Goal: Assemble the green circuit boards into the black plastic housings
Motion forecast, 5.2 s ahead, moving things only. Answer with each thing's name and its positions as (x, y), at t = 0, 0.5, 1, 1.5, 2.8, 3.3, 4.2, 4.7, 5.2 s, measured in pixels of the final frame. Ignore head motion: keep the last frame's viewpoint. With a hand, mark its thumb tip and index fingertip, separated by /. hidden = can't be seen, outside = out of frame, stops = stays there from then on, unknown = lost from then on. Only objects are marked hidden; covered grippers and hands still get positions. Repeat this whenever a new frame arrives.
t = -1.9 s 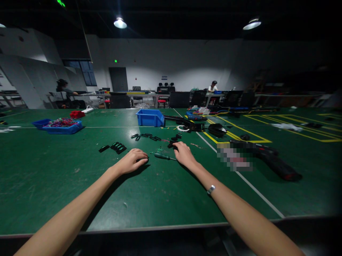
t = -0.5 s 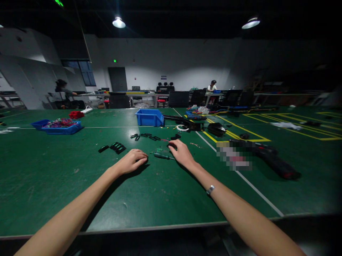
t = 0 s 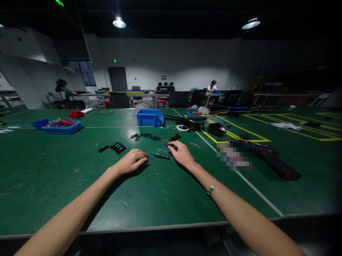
black plastic housing: (170, 146) (167, 148) (160, 152) (151, 156) (150, 161) (150, 168) stops
small green circuit board: (152, 153) (152, 153) hidden hidden hidden (154, 154) (151, 159) stops
left hand: (147, 161)/(150, 161) (148, 161)/(150, 162) (148, 162)/(150, 152) (151, 162)/(151, 158) (151, 165)/(150, 162) (150, 165)/(148, 164) (147, 161)/(147, 160) (150, 159)/(151, 161) (151, 160)/(153, 162)
right hand: (170, 147)/(167, 145) (170, 146)/(166, 145) (160, 154)/(158, 148) (155, 158)/(152, 155) (154, 161)/(153, 161) (158, 154)/(156, 156) (155, 163)/(150, 162) (155, 162)/(151, 159) (154, 163)/(153, 164)

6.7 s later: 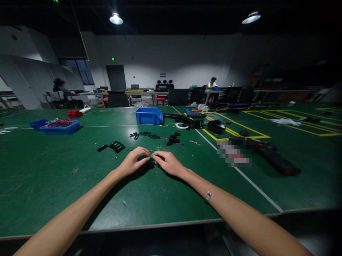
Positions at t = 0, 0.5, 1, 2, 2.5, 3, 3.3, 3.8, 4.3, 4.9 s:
left hand: (150, 160)/(151, 158) (149, 160)/(151, 156) (150, 161)/(152, 158) (150, 161)/(152, 158) (144, 152)/(145, 152) (143, 151)/(144, 152) (146, 154)/(148, 157) (150, 159)/(152, 161) (149, 166)/(147, 160) (148, 161)/(149, 158)
right hand: (154, 157)/(151, 160) (153, 160)/(151, 158) (153, 157)/(155, 165) (153, 156)/(155, 164) (155, 151)/(153, 157) (155, 152)/(153, 157) (152, 158)/(150, 159) (152, 158)/(150, 160) (157, 149)/(158, 150) (157, 149)/(157, 151)

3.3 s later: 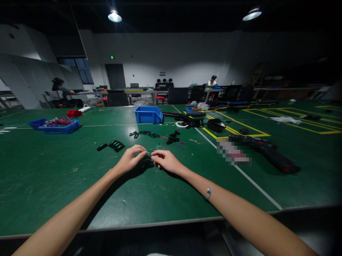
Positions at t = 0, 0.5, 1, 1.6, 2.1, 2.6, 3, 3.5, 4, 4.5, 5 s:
black plastic housing: (149, 166) (149, 166) (149, 165) (147, 159) (148, 159) (148, 157) (149, 158) (149, 158) (148, 157) stops
small green circuit board: (150, 154) (150, 157) (155, 151) (154, 151) (154, 149) (152, 151) (152, 153) stops
left hand: (146, 153)/(148, 156) (150, 158)/(152, 160) (149, 164)/(147, 159) (148, 160)/(148, 157) (151, 161)/(152, 158) (150, 160)/(152, 157) (150, 161)/(152, 158) (151, 161)/(151, 158) (151, 161)/(152, 155) (151, 161)/(152, 156) (150, 157)/(150, 154)
right hand: (152, 157)/(150, 158) (152, 157)/(150, 158) (157, 148)/(158, 149) (157, 148)/(157, 150) (157, 148)/(155, 151) (154, 152)/(151, 152) (154, 153)/(151, 155) (153, 155)/(150, 155) (153, 156)/(150, 158) (153, 157)/(150, 158) (154, 156)/(150, 155)

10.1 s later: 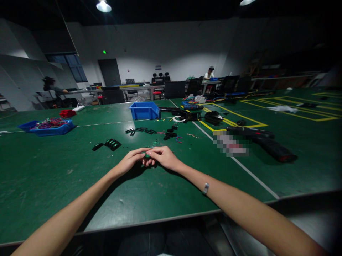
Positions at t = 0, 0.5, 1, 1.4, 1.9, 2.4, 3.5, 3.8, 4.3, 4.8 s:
left hand: (146, 156)/(152, 150) (146, 154)/(151, 150) (146, 151)/(151, 149) (145, 150)/(151, 148) (145, 149)/(150, 146) (144, 148)/(149, 143) (146, 150)/(151, 148) (149, 157)/(151, 154) (149, 161)/(149, 159) (149, 161)/(149, 160)
right hand: (149, 153)/(145, 160) (148, 152)/(145, 159) (149, 150)/(145, 154) (148, 149)/(144, 151) (148, 148)/(144, 149) (149, 147)/(144, 149) (149, 148)/(146, 152) (150, 151)/(149, 157) (151, 155)/(154, 161) (157, 146)/(156, 143)

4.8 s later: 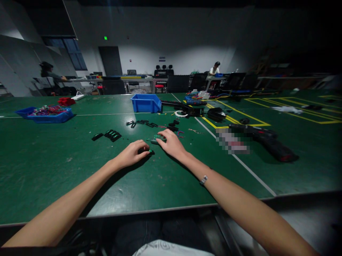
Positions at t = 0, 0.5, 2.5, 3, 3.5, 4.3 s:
right hand: (158, 139)/(157, 136) (155, 138)/(154, 134) (148, 121)/(146, 131) (147, 123)/(144, 132) (145, 127)/(142, 136) (150, 123)/(147, 131)

